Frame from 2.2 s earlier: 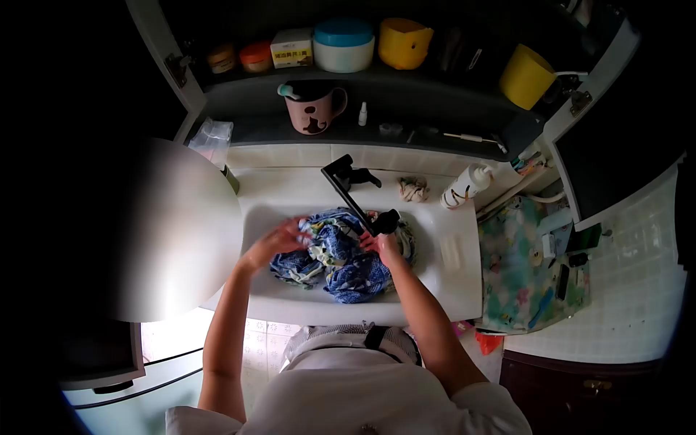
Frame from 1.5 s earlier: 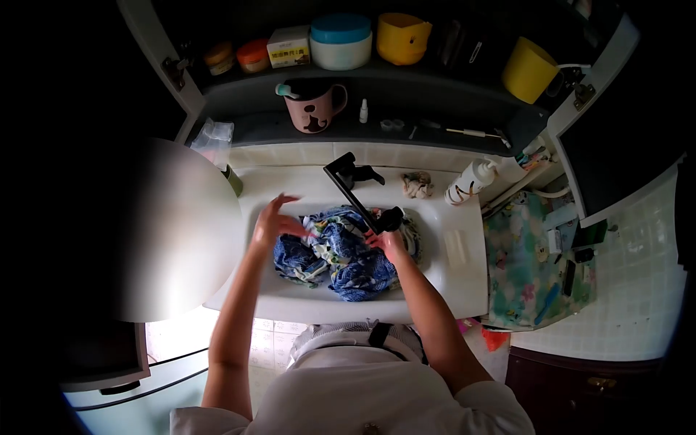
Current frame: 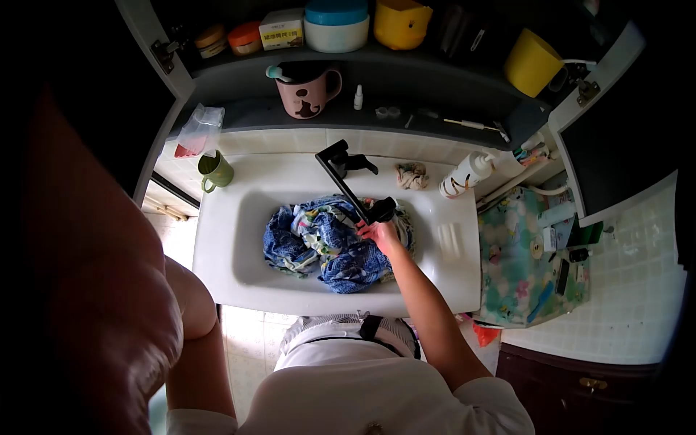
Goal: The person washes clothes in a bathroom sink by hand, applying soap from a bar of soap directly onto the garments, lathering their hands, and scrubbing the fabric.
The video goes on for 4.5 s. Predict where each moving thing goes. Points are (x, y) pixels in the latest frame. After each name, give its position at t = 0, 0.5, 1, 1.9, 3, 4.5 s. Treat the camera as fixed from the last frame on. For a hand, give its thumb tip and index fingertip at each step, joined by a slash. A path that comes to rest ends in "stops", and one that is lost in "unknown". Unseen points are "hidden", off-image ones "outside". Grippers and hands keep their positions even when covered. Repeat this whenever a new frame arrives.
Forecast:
right hand: (371, 208)/(364, 206) (350, 241)/(362, 216) (365, 260)/(371, 225) (359, 238)/(361, 219) (400, 262)/(386, 244) (385, 273)/(382, 246)

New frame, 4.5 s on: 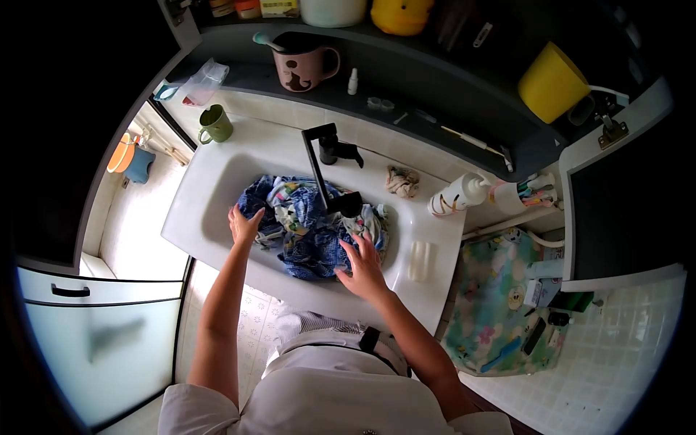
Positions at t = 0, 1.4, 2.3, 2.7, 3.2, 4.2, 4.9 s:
blue patterned garment: (297, 226) (329, 233) (319, 224) (316, 228) (324, 230) (322, 229) (316, 231)
left hand: (262, 210)/(235, 203) (357, 243)/(354, 236) (336, 198)/(331, 189) (311, 189)/(300, 171) (327, 229)/(327, 218) (344, 239)/(342, 233) (347, 196)/(338, 203)
right hand: (338, 271)/(342, 242) (382, 254)/(386, 247) (337, 199)/(341, 198) (336, 222)/(345, 208) (333, 277)/(336, 250) (347, 246)/(352, 234) (346, 202)/(353, 206)

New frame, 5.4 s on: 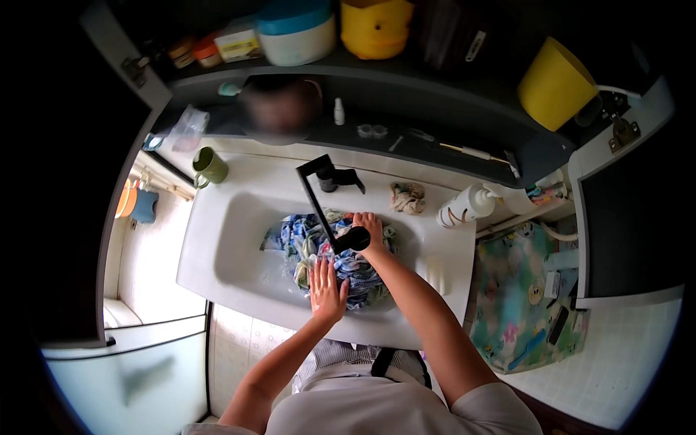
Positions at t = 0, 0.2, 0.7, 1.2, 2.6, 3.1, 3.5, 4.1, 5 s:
blue patterned garment: (326, 261) (325, 261) (328, 267) (336, 272) (332, 272) (324, 280) (327, 281) (323, 264) (325, 275)
left hand: (346, 282)/(330, 261) (352, 292)/(331, 271) (353, 325)/(345, 292) (349, 268)/(350, 263) (336, 290)/(336, 280) (343, 312)/(339, 297) (355, 277)/(352, 272) (347, 261)/(342, 260) (340, 293)/(343, 282)
right hand: (350, 232)/(357, 218) (343, 232)/(348, 231) (359, 289)/(356, 286) (356, 286)/(361, 276) (357, 293)/(359, 292) (351, 257)/(355, 258) (355, 286)/(360, 283) (344, 260)/(348, 260) (351, 300)/(357, 293)

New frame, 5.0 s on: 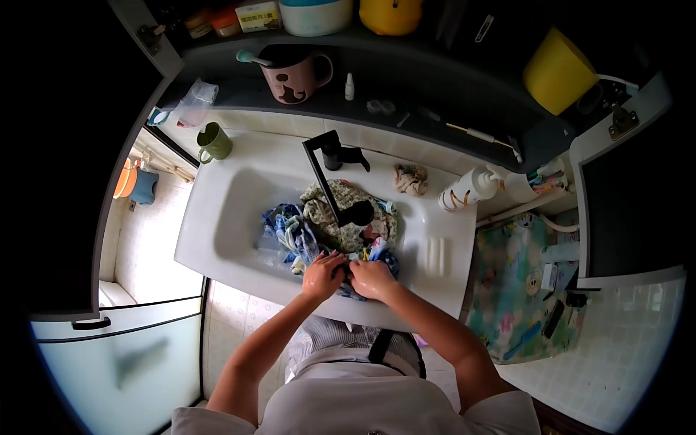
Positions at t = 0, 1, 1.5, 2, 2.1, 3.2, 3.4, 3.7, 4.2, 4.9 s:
blue patterned garment: (326, 252) (332, 261) (343, 259) (341, 256) (340, 257) (335, 264) (334, 266) (338, 257) (334, 262) (334, 264)
left hand: (340, 270)/(344, 259) (371, 293)/(372, 286) (352, 247)/(349, 239) (354, 233)/(351, 221) (350, 235)/(346, 224) (337, 250)/(339, 248) (336, 250)/(339, 246) (345, 244)/(348, 238) (349, 231)/(346, 231) (342, 263)/(348, 256)
right hand: (351, 278)/(357, 272) (358, 240)/(363, 232) (361, 244)/(364, 242) (355, 228)/(361, 220) (360, 229)/(369, 223) (360, 263)/(358, 273) (346, 253)/(351, 250) (365, 240)/(367, 242) (375, 221)/(387, 223) (326, 295)/(338, 288)

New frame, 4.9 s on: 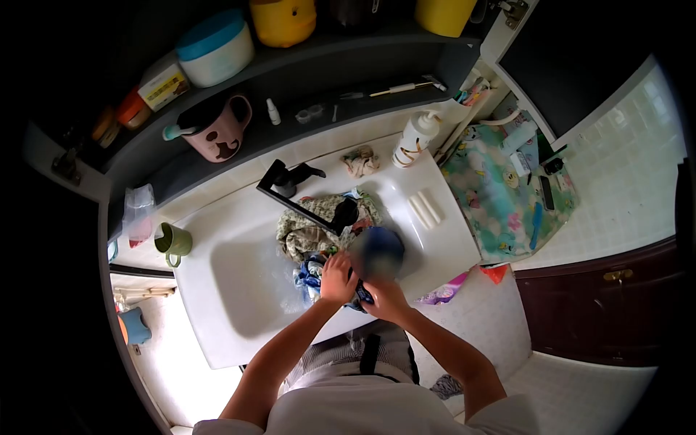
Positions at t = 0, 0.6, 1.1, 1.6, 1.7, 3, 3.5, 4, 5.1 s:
blue patterned garment: (350, 272) (347, 261) (346, 266) (348, 271) (346, 272) (339, 285) (345, 268) (345, 270) (364, 264)
left hand: (356, 266)/(356, 257) (361, 241)/(358, 239) (362, 240)/(359, 234) (341, 271)/(340, 269) (336, 282)/(330, 279) (343, 264)/(348, 253) (352, 259)/(353, 242) (363, 259)/(360, 239) (379, 261)/(365, 259)
right hand: (362, 301)/(368, 288) (365, 233)/(366, 236) (362, 230)/(366, 227) (363, 242)/(378, 243) (359, 248)/(373, 248) (347, 258)/(353, 263) (354, 251)/(358, 249) (362, 246)/(365, 244) (356, 296)/(377, 265)

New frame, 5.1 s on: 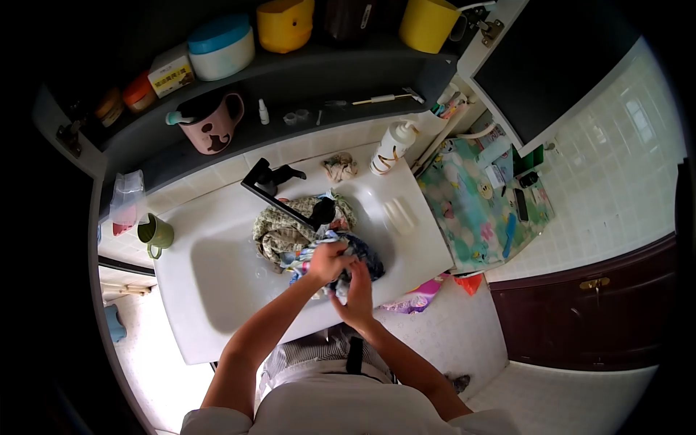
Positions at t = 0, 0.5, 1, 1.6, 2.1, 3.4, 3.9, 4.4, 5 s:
blue patterned garment: (339, 261) (348, 254) (345, 256) (344, 258) (341, 248) (344, 256) (338, 259) (328, 263) (353, 255)
green floral garment: (294, 226) (294, 226) (294, 226) (294, 226) (294, 226) (294, 226) (294, 226) (293, 220) (314, 249)
left hand: (353, 259)/(340, 257) (356, 238)/(356, 217) (349, 227)/(344, 222) (348, 231)/(343, 217) (323, 278)/(306, 247) (351, 237)/(345, 240) (345, 231)/(345, 228) (288, 223)/(270, 222) (365, 275)/(351, 273)
right hand: (330, 292)/(351, 262) (369, 246)/(369, 234) (355, 216)/(359, 219) (348, 218)/(359, 210) (359, 266)/(358, 235) (351, 236)/(353, 240) (345, 231)/(348, 232) (348, 233)/(347, 228) (354, 230)/(349, 225)

